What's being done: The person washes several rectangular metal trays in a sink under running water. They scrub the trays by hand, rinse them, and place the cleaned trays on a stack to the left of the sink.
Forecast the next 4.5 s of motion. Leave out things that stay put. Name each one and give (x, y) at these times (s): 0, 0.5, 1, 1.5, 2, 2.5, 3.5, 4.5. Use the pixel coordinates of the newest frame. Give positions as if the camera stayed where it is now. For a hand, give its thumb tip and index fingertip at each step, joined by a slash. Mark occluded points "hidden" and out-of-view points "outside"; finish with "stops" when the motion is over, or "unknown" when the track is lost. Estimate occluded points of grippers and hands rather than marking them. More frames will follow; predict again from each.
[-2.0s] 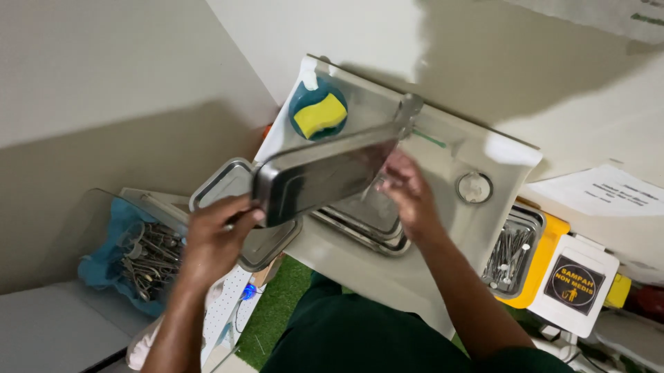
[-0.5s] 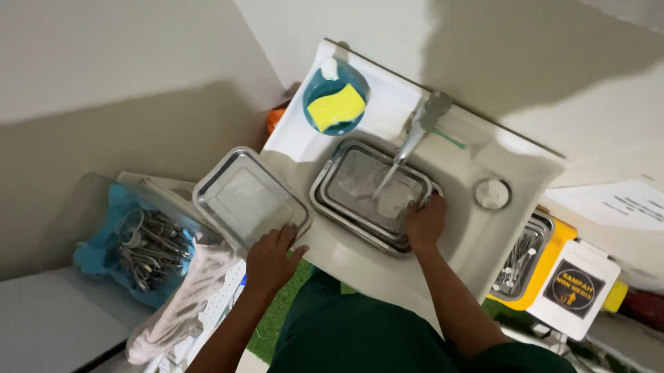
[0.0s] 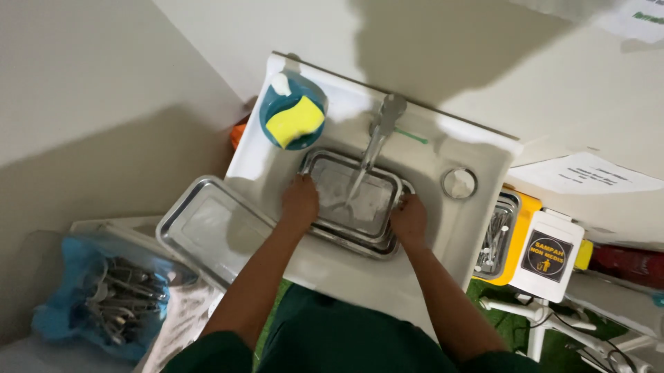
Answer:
shallow rectangular steel tray: (353, 195) (354, 205) (360, 204) (388, 207) (361, 203) (333, 207) (395, 200) (352, 199)
left hand: (318, 191)/(308, 174) (310, 191)/(300, 187) (320, 193)/(304, 183) (339, 192)/(339, 178) (326, 200)/(314, 194) (325, 205)/(309, 183) (348, 177)/(343, 169) (319, 186)/(310, 166)
right hand: (397, 206)/(401, 199) (393, 214)/(408, 210) (400, 212)/(405, 213) (424, 210)/(431, 208) (412, 196)/(417, 193) (364, 193)/(365, 182) (438, 215)/(448, 206) (398, 198)/(401, 189)

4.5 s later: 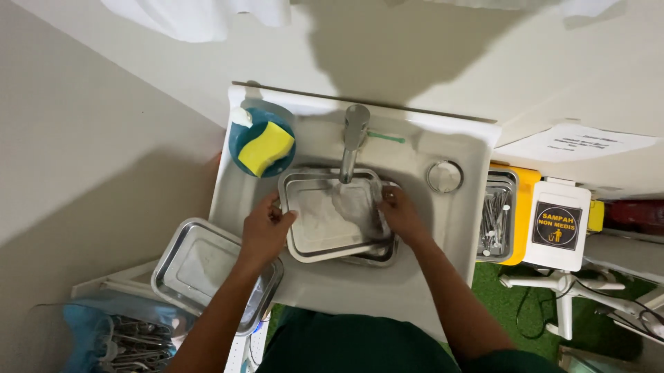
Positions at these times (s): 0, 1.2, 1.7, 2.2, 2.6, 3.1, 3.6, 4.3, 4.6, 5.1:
shallow rectangular steel tray: (334, 213) (375, 235) (350, 205) (365, 202) (357, 208) (341, 216) (330, 205) (353, 204) (339, 215) (333, 204)
left hand: (294, 213)/(282, 193) (312, 204)/(325, 205) (298, 203)/(298, 189) (307, 199)/(308, 191) (300, 205)/(300, 205) (293, 221)/(289, 219) (287, 220)/(279, 217) (304, 211)/(296, 206) (296, 222)/(282, 218) (293, 227)/(278, 224)
right hand: (381, 202)/(383, 191) (434, 262)/(426, 265) (407, 219)/(403, 210) (413, 218)/(422, 204) (413, 210)/(421, 196) (398, 210)/(400, 197) (384, 199)/(384, 185) (409, 203)/(415, 188) (397, 205)/(400, 190) (388, 191)/(387, 177)

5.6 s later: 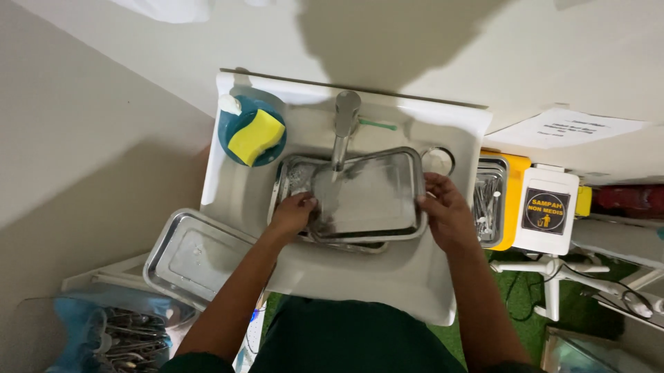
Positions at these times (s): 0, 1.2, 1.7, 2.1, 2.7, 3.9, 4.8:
shallow rectangular steel tray: (367, 196) (321, 223) (312, 207) (304, 186) (192, 237) (211, 257) (211, 257)
left hand: (312, 198)/(310, 194) (286, 213)/(293, 215) (239, 207)/(262, 214) (278, 215)/(270, 203) (170, 280)/(176, 283) (285, 199)/(277, 192) (286, 202)/(279, 195)
right hand: (422, 199)/(425, 178) (390, 257)/(365, 208) (369, 224)/(351, 207) (356, 215)/(348, 198) (320, 235)/(317, 218) (324, 170)/(324, 187) (298, 203)/(289, 184)

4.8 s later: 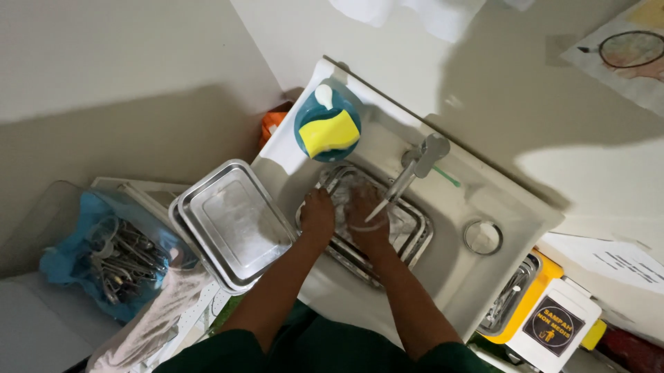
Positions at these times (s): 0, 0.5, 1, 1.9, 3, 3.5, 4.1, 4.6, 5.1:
shallow rectangular steel tray: (371, 220) (365, 217) (366, 217) (367, 221) (375, 227) (379, 229) (381, 233) (418, 257) (399, 233)
left hand: (325, 205)/(322, 196) (328, 203)/(316, 197) (321, 200)/(320, 194) (330, 216)/(316, 200) (331, 213)/(323, 211) (336, 211)/(335, 192) (340, 206)/(338, 199) (379, 215)/(385, 204) (365, 206)/(354, 193)
right hand: (344, 215)/(345, 193) (366, 190)/(359, 198) (379, 191)/(367, 189) (394, 209)/(383, 209) (422, 245)/(433, 243) (427, 249)/(434, 242) (430, 247)/(443, 246) (471, 266)/(480, 261) (443, 245)/(443, 248)

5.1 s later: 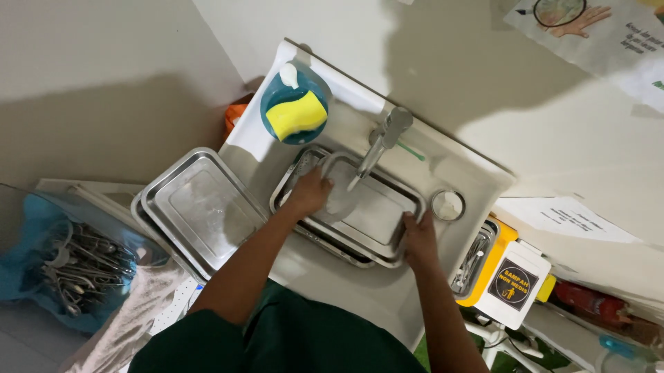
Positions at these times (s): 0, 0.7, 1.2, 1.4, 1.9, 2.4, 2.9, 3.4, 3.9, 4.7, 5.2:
shallow rectangular steel tray: (368, 207) (363, 205) (386, 223) (382, 217) (351, 202) (372, 207) (347, 204) (349, 209) (371, 215) (380, 236) (354, 199)
left hand: (332, 182)/(320, 171) (321, 173)/(315, 173) (344, 185)/(332, 192) (340, 186)/(332, 187) (315, 182)/(309, 174) (328, 182)/(324, 171) (312, 187)/(304, 174) (320, 186)/(311, 168) (324, 187)/(320, 176) (325, 193)/(330, 189) (303, 188)/(307, 174)
right hand: (409, 211)/(410, 215) (403, 215)/(405, 215) (430, 236)/(450, 213) (424, 231)/(433, 217) (396, 213)/(394, 205) (418, 214)/(422, 198) (394, 207)/(394, 199) (390, 223)/(391, 215) (420, 228)/(432, 218) (426, 293)/(420, 292) (401, 239)/(400, 232)

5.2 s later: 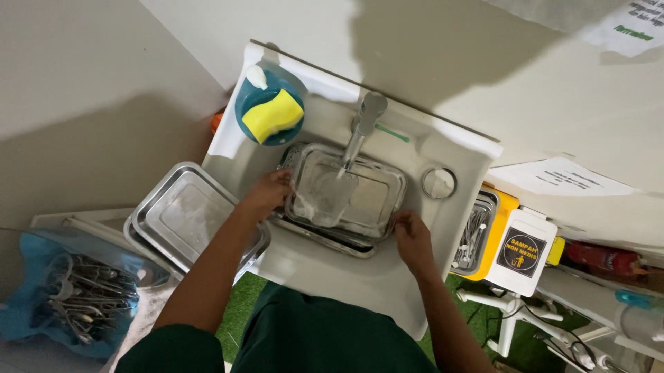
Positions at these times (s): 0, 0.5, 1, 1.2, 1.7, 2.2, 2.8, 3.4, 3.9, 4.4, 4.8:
shallow rectangular steel tray: (345, 193) (360, 197) (325, 194) (317, 195) (336, 188) (337, 198) (326, 192) (369, 211) (340, 193) (347, 193) (378, 212)
left hand: (293, 189)/(296, 174) (304, 183)/(307, 173) (275, 196)/(271, 186) (270, 204)/(267, 191) (279, 182)/(278, 172) (283, 189)/(277, 187) (274, 188)/(270, 177) (316, 183)/(315, 182) (287, 187)/(285, 179) (291, 186)/(290, 176) (319, 201)/(320, 194)
right hand: (397, 227)/(396, 220) (411, 222)/(420, 201) (381, 207)/(380, 188) (369, 201)/(367, 180) (389, 204)/(394, 184) (393, 216)/(393, 198) (383, 207)/(384, 189) (423, 234)/(430, 215) (395, 211)/(396, 192) (399, 215)/(404, 191) (435, 235)/(441, 211)

